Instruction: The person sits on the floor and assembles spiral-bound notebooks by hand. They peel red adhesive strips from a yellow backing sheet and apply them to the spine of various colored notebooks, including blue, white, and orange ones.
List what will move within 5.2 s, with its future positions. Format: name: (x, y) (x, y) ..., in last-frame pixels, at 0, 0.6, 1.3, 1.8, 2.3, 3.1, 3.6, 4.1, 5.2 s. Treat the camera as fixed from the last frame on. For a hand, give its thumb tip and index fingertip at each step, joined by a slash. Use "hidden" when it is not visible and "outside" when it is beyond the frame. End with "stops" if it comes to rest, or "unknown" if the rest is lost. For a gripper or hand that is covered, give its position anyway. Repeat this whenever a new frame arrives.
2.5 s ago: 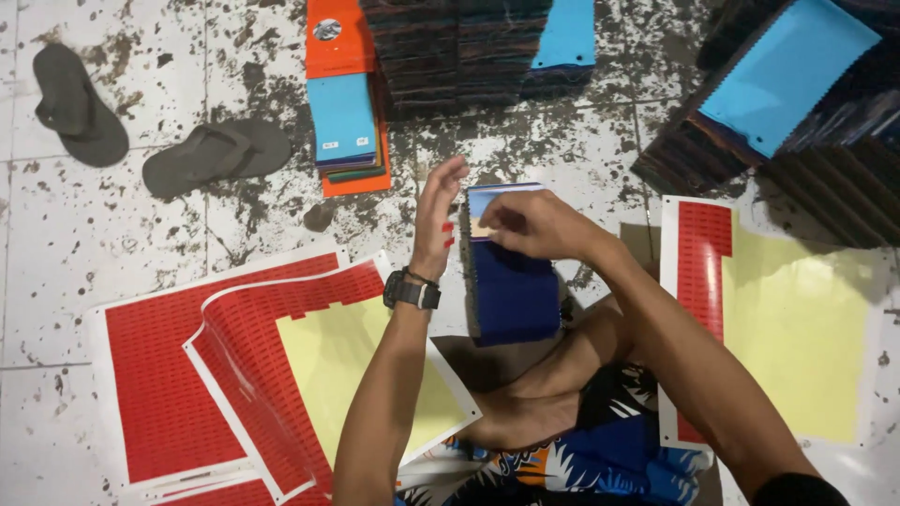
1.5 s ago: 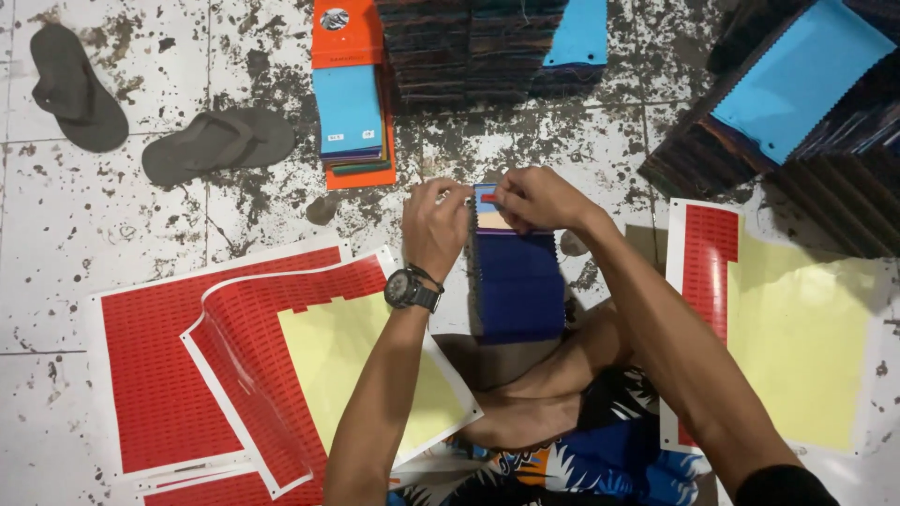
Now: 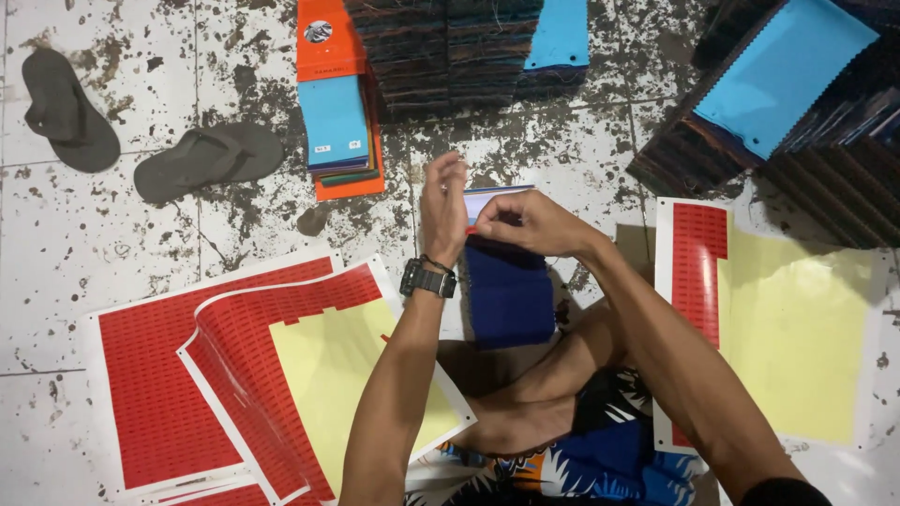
small red sticker: (471, 229) (473, 204) (474, 204) hidden hidden hidden hidden hidden hidden
left hand: (459, 166)/(457, 151) (448, 211)/(464, 202) (449, 224)/(463, 199) (438, 215)/(454, 193) (440, 209)/(455, 180) (469, 225)/(476, 202) (488, 297)/(475, 263) (612, 327)/(622, 319) (700, 360)/(697, 351)
right hand: (478, 229)/(477, 232) (481, 203)/(485, 209) (500, 195)/(504, 204) (490, 250)/(490, 194) (497, 229)/(496, 196) (528, 358)/(526, 343) (510, 349)/(514, 338) (711, 345)/(696, 321) (705, 367)/(712, 356)

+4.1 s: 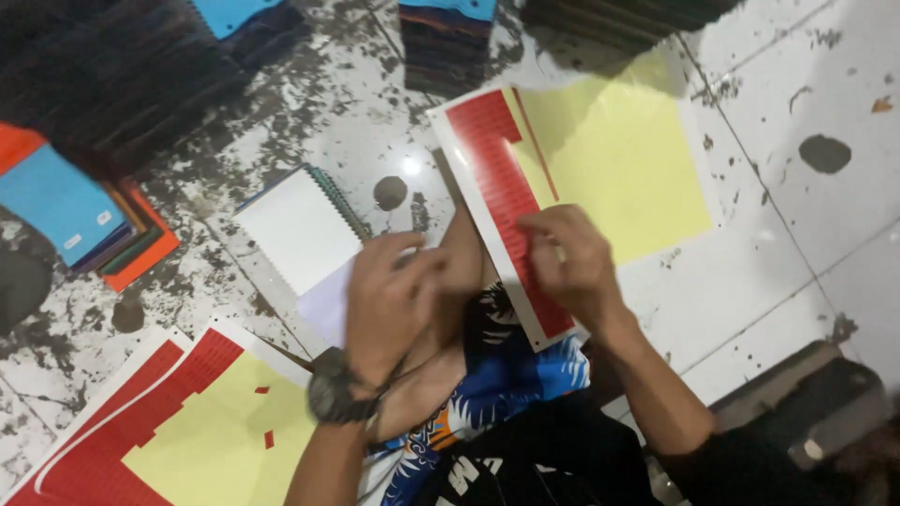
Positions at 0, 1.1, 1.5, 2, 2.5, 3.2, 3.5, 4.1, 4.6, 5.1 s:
left hand: (438, 273)/(444, 258) (543, 249)/(538, 241) (534, 261)/(550, 234) (553, 247)/(527, 199) (533, 245)/(558, 202) (526, 227)/(519, 173) (517, 238)/(543, 174) (514, 222)/(523, 171) (518, 211)/(478, 167) (524, 207)/(505, 152)
right hand: (539, 234)/(515, 220) (549, 253)/(552, 239) (544, 252)/(547, 241) (554, 249)/(559, 239) (535, 244)/(545, 242) (526, 233)/(544, 228) (533, 233)/(540, 236) (524, 231)/(541, 223) (541, 235)/(543, 235) (527, 226)/(545, 214)

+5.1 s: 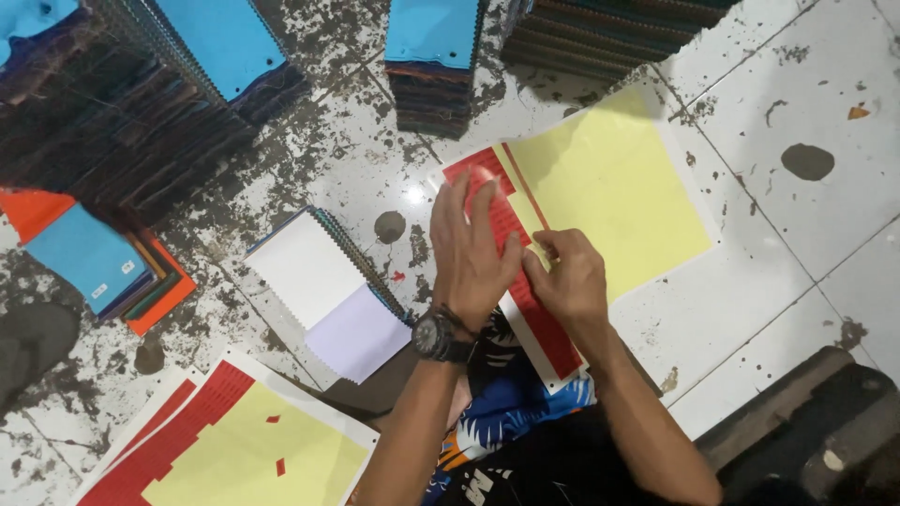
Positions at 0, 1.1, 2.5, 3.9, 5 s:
fabric swatch book: (328, 292) (328, 292) (350, 289) (344, 298) (349, 291)
small red sticker: hidden (359, 238) (275, 252) hidden hidden
small red sticker: hidden hidden hidden (274, 270) (280, 247)
left hand: (515, 234)/(493, 185) (318, 258)/(360, 240) (277, 286)/(274, 261) (261, 294)/(247, 252) (251, 292)/(239, 260)
right hand: (523, 251)/(538, 238) (414, 256)/(414, 232) (293, 248)/(301, 244) (289, 266)/(290, 262) (296, 236)/(295, 236)

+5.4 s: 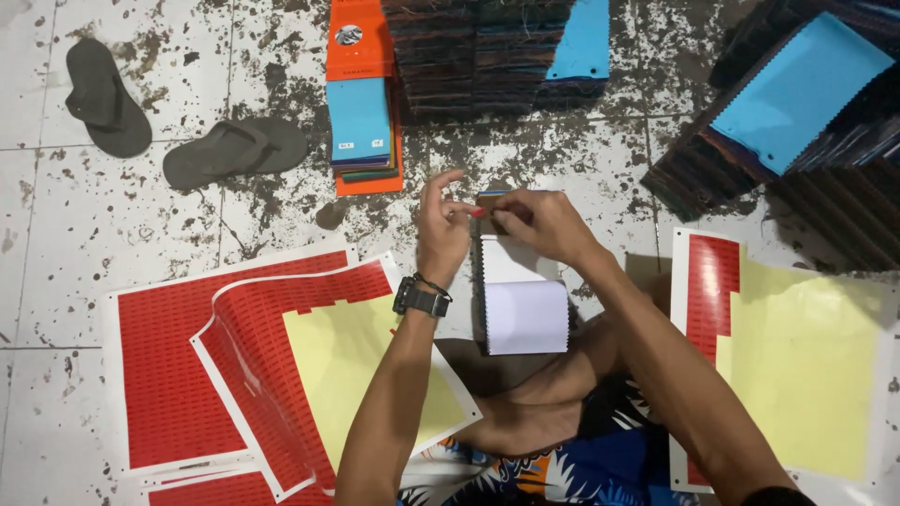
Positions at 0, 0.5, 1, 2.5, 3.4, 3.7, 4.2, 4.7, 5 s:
small red sticker: hidden hidden hidden hidden hidden (476, 231) (493, 213) (490, 204) hidden
left hand: (456, 216)/(462, 170) (467, 218)/(482, 177) (464, 216)/(484, 206) (454, 220)/(473, 202) (458, 215)/(471, 183) (481, 186)/(489, 164) (444, 188)/(447, 179) (474, 217)/(484, 207) (475, 216)/(488, 207)
right hand: (497, 216)/(496, 211) (499, 226)/(497, 223) (500, 209)/(501, 210) (502, 207)/(501, 209) (502, 200)/(510, 202) (494, 231)/(487, 223) (500, 216)/(498, 221) (500, 207)/(503, 214) (507, 208)/(511, 200)

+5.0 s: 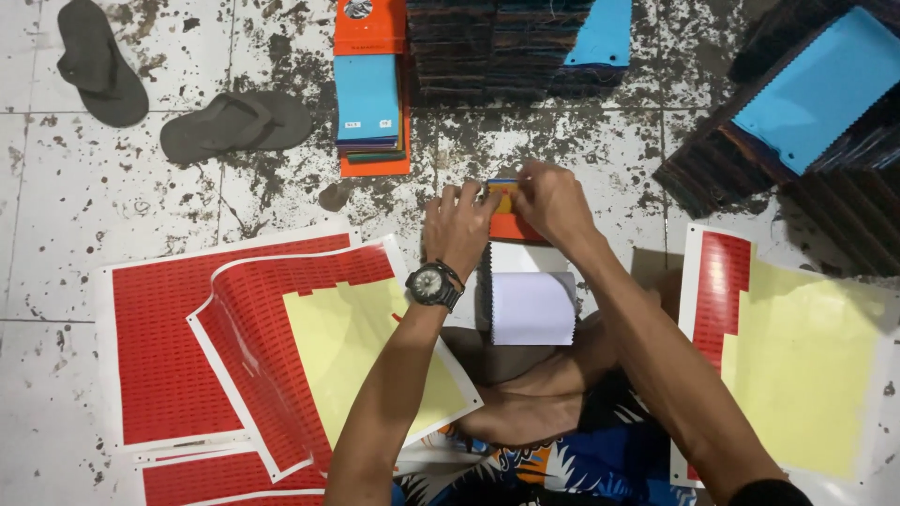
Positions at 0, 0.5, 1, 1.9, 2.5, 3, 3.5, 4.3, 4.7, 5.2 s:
left hand: (483, 206)/(497, 197) (469, 185)/(468, 157) (486, 168)/(507, 151) (478, 205)/(498, 201) (481, 211)/(496, 200) (475, 211)/(493, 187) (473, 208)/(489, 188) (458, 206)/(476, 187) (490, 215)/(502, 203) (495, 226)/(502, 201)
right hand: (515, 198)/(520, 191) (520, 210)/(523, 208) (499, 236)/(496, 233) (506, 198)/(510, 207) (517, 194)/(525, 194) (525, 195)/(528, 199) (514, 194)/(527, 192) (538, 206)/(529, 191) (545, 255)/(543, 247) (531, 362)/(541, 338)

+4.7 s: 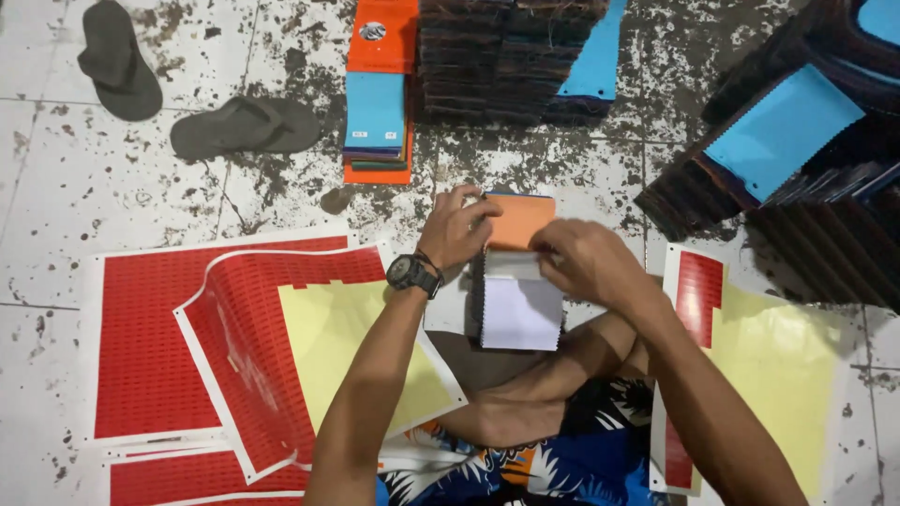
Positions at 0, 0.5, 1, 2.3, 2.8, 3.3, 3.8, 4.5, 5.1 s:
yellow backing sheet with red stickers: (755, 379) (755, 379) (755, 379) (764, 374) (770, 372) (761, 371) (775, 370) (773, 370) (761, 373)
left hand: (487, 223)/(499, 213) (491, 233)/(498, 211) (478, 277)/(469, 255) (658, 369)/(695, 348) (687, 353)/(686, 343) (670, 360)/(702, 333) (703, 361)/(713, 315) (697, 345)/(726, 308) (677, 331)/(689, 278)
right hand: (538, 260)/(535, 253) (520, 363)/(530, 341) (545, 305)/(558, 273) (691, 360)/(690, 362) (690, 358)/(704, 353) (684, 357)/(700, 355) (702, 354)/(706, 358) (683, 344)/(691, 344) (679, 334)/(703, 336)

